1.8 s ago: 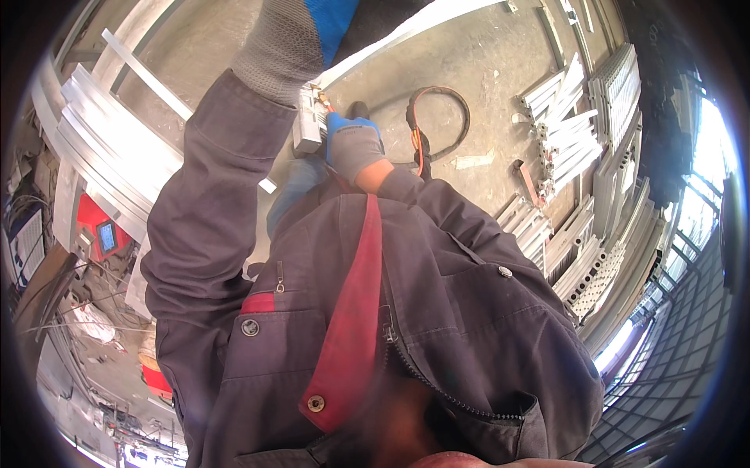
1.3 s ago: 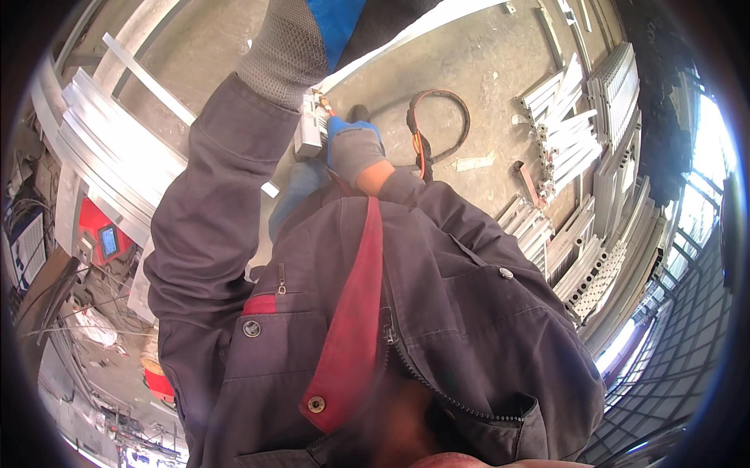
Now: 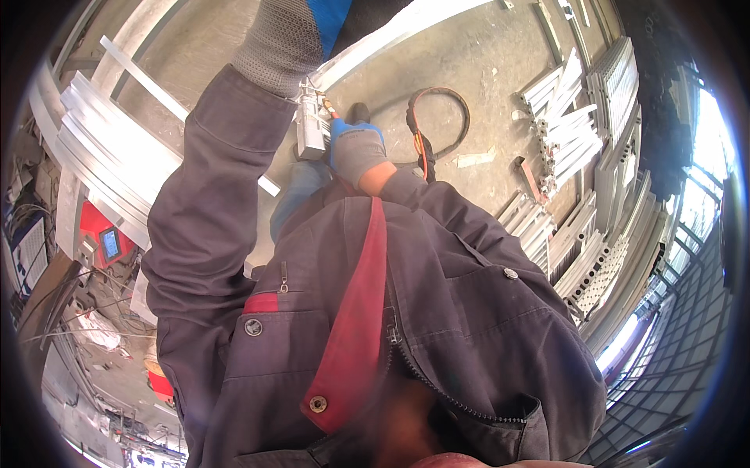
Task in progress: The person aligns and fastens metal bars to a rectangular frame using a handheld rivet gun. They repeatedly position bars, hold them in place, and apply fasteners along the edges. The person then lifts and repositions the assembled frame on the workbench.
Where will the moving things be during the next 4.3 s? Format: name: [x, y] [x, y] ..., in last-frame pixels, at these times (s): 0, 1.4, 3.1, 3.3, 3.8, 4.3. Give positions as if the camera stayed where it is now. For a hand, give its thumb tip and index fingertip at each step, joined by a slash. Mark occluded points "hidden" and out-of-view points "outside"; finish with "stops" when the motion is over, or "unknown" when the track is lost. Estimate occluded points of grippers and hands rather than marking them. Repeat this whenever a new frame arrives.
silver handheld gun tool with hose: [312, 126] [394, 132] [540, 10] outside outside outside
rectangular aluminium frame: [363, 49] [480, 24] [418, 12] [416, 12] [401, 22] [397, 24]
left hand: outside outside [205, 32]/[168, 36] [235, 41]/[186, 32] [194, 101]/[165, 108] [185, 114]/[156, 135]
right hand: [334, 145]/[337, 133] [394, 154]/[404, 137] [545, 22]/[544, 22] [527, 9]/[526, 8] [516, 4]/[520, 4] [515, 1]/[519, 1]

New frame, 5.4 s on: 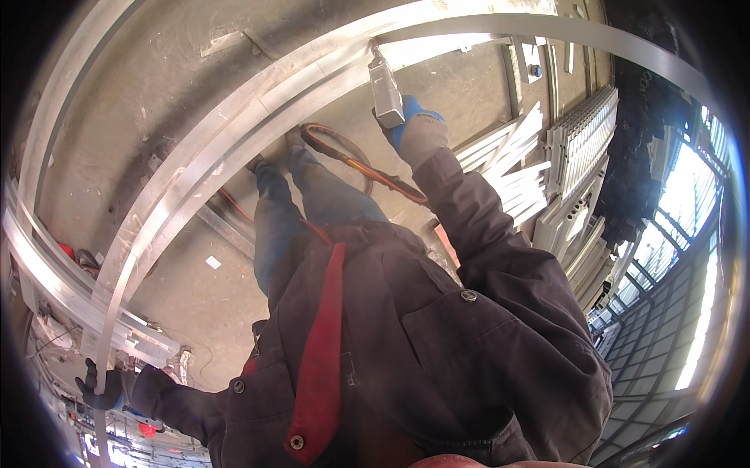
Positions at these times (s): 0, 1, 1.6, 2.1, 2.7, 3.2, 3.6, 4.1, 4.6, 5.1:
silver handheld gun tool with hose: [386, 92] [386, 97] [419, 111] [492, 130] [484, 137] [531, 17] outside outside stops
rectangular aluminium frame: [234, 138] [233, 140] [233, 140] [235, 132] [226, 140] [247, 127] [251, 140] [256, 156] [232, 152] [252, 186]
left hand: [86, 376]/[78, 375] [87, 380]/[77, 377] [87, 377]/[75, 375] [75, 364]/[64, 366] [75, 355]/[59, 354] [79, 352]/[65, 356] unknown
right hand: [383, 123]/[403, 110] [378, 121]/[402, 112] [409, 142]/[425, 137] [467, 135]/[462, 136] [459, 139]/[455, 135] [507, 17]/[508, 14] outside outside [414, 41]/[407, 14] [408, 4]/[407, 11]

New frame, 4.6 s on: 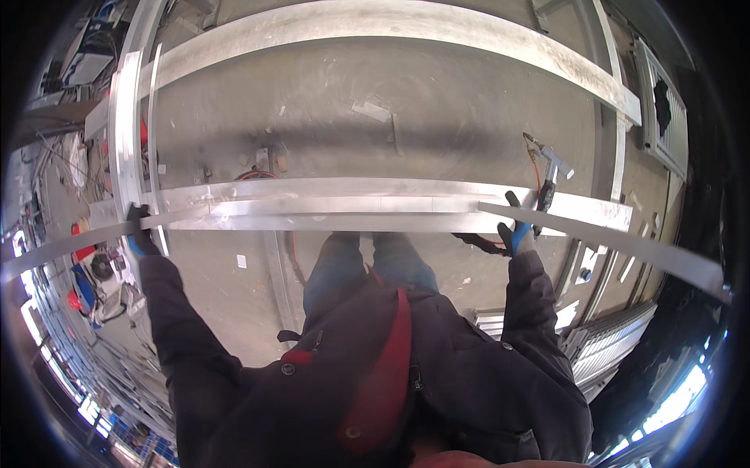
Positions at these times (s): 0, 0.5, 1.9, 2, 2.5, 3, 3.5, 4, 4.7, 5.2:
rectangular aluminium frame: [337, 215] [333, 247] [340, 248] [350, 245] [352, 242] [347, 245] [343, 248] [350, 248] [343, 254] [344, 247]
left hand: [132, 213]/[133, 204] [160, 170]/[164, 173] [218, 221]/[210, 215] [230, 239]/[227, 235] [277, 255]/[282, 256] [249, 240]/[247, 245] [223, 232]/[219, 223] [223, 234]/[218, 232] [232, 226]/[218, 217] [247, 249]/[241, 245]
right hand: [503, 220]/[510, 197] [515, 193]/[511, 197] [480, 235]/[488, 234] [469, 257]/[475, 258] [464, 264]/[464, 269] [489, 232]/[501, 223] [473, 230]/[480, 222] [477, 232]/[485, 231] [445, 230]/[471, 221] [471, 207]/[481, 198]

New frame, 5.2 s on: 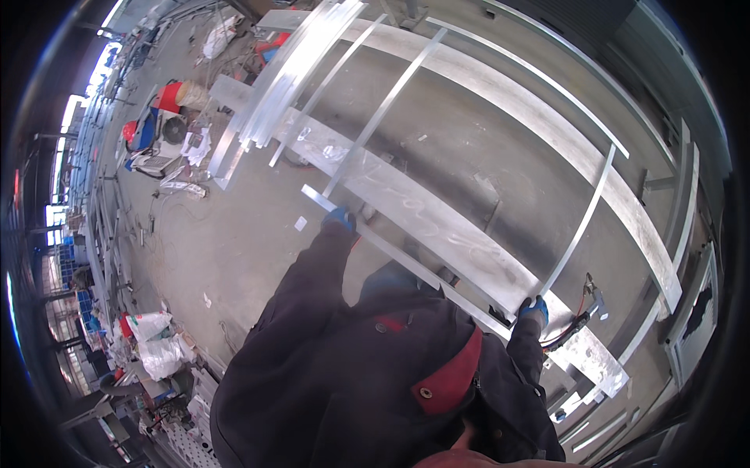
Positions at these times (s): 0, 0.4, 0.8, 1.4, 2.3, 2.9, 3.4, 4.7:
straight aluminium bar: [321, 88] [321, 88] [321, 88] [331, 86] [492, 88] [505, 83] [472, 114] [491, 169]
left hand: [349, 215]/[344, 208] [321, 278]/[316, 274] [277, 202]/[270, 201] [295, 164]/[293, 163] [369, 247]/[374, 243] [363, 247]/[365, 242] [374, 262]/[376, 258] [375, 256]/[388, 243]
right hand: [528, 299]/[537, 297] [492, 270]/[498, 264] [476, 264]/[485, 260] [428, 270]/[440, 266] [394, 168]/[384, 162] [388, 200]/[400, 184] [386, 211]/[400, 205] [448, 222]/[455, 228]

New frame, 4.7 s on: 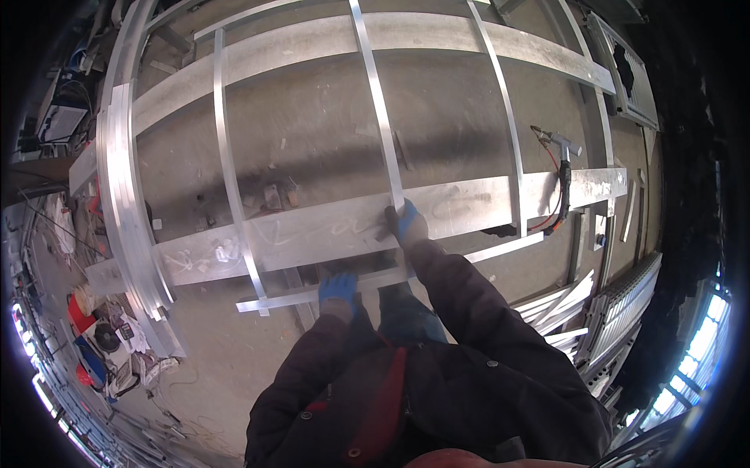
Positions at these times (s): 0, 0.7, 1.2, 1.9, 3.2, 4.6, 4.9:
straight aluminium bar: [383, 123] [380, 122] [393, 181] [403, 211] [399, 214] [379, 123] [379, 123]
straight aluminium bar: hidden hidden hidden hidden hidden [145, 191] [168, 182]
straight aluminium bar: hidden hidden hidden hidden hidden [139, 196] [158, 189]
left hand: [355, 297]/[352, 275] [352, 296]/[353, 274] [356, 293]/[351, 271] [379, 282]/[389, 277] [385, 268]/[393, 268] [170, 300]/[185, 290] [205, 280]/[217, 277]
right hand: [388, 210]/[397, 205] [386, 206]/[400, 199] [394, 209]/[413, 192] [405, 260]/[406, 259] [402, 256]/[403, 260] [397, 292]/[403, 278] [377, 292]/[384, 279]

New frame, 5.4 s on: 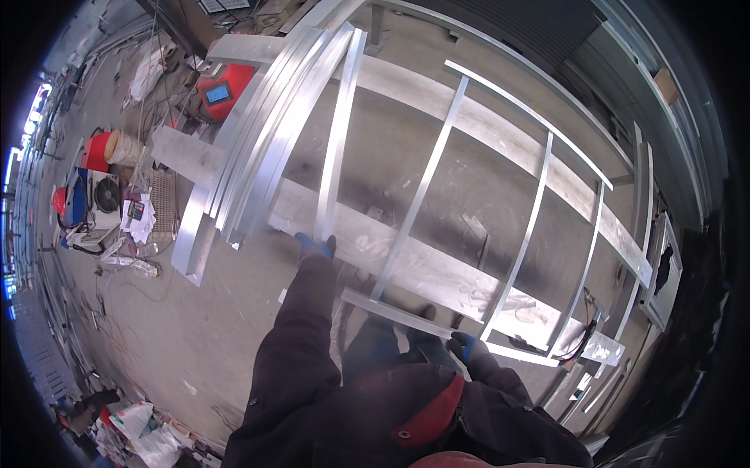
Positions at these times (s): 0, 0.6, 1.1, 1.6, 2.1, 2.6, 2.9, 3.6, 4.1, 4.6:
straight aluminium bar: [341, 135] [409, 169] [467, 151] [563, 269] [559, 262] [550, 252] [547, 256] [524, 300] [527, 311] [521, 313]
straight aluminium bar: [333, 132] [411, 166] [368, 127] [336, 146] [345, 156] [343, 183] stops
left hand: [332, 242]/[303, 238] [405, 301]/[394, 288] [340, 263]/[340, 265] [309, 248]/[301, 250] [298, 257]/[288, 255] [451, 364]/[449, 356] [466, 357]/[464, 354] [475, 348]/[474, 345] [493, 346]/[489, 344] [495, 344]/[490, 343]

